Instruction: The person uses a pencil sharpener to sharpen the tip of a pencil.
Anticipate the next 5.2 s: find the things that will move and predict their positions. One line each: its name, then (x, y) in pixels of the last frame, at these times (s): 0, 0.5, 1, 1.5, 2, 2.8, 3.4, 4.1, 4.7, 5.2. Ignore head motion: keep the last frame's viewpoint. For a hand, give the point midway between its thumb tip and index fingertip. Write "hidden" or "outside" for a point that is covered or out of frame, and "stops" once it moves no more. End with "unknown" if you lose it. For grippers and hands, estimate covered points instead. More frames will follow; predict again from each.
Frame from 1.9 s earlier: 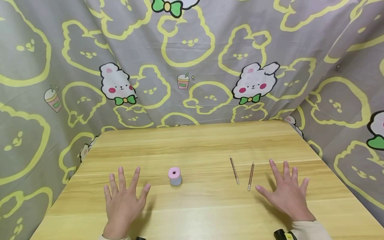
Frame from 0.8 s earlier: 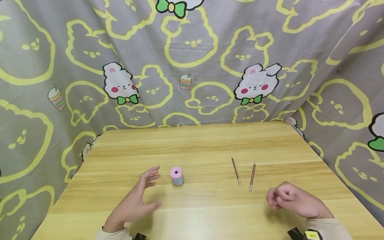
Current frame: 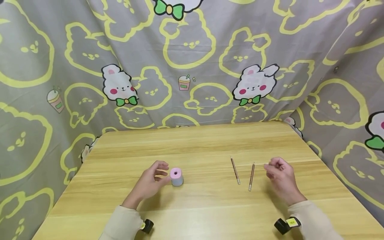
left hand: (170, 173) (173, 172) (177, 174) (178, 176) (179, 178) (179, 179) (180, 179) (180, 178) (179, 175) (180, 174)
right hand: (269, 168) (261, 162) (245, 166) (240, 171) (239, 173) (238, 176) (241, 176) (240, 177) (242, 173) (241, 170)

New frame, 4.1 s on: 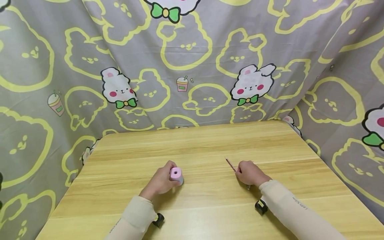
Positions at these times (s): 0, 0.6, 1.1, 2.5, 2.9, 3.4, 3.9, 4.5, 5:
blue pencil sharpener with pink lid: (177, 176) (178, 174) (178, 173) (177, 174) (179, 177) (186, 178) (188, 180) (192, 182) (193, 183)
red striped pencil: (235, 170) (236, 167) (238, 165) (236, 168) (234, 170) (227, 173) (222, 176) (219, 180) (216, 181)
left hand: (178, 178) (177, 175) (178, 174) (181, 175) (184, 178) (191, 180) (193, 181) (196, 183) (197, 185)
right hand: (239, 176) (240, 172) (239, 169) (240, 171) (239, 173) (232, 176) (227, 179) (225, 182) (223, 183)

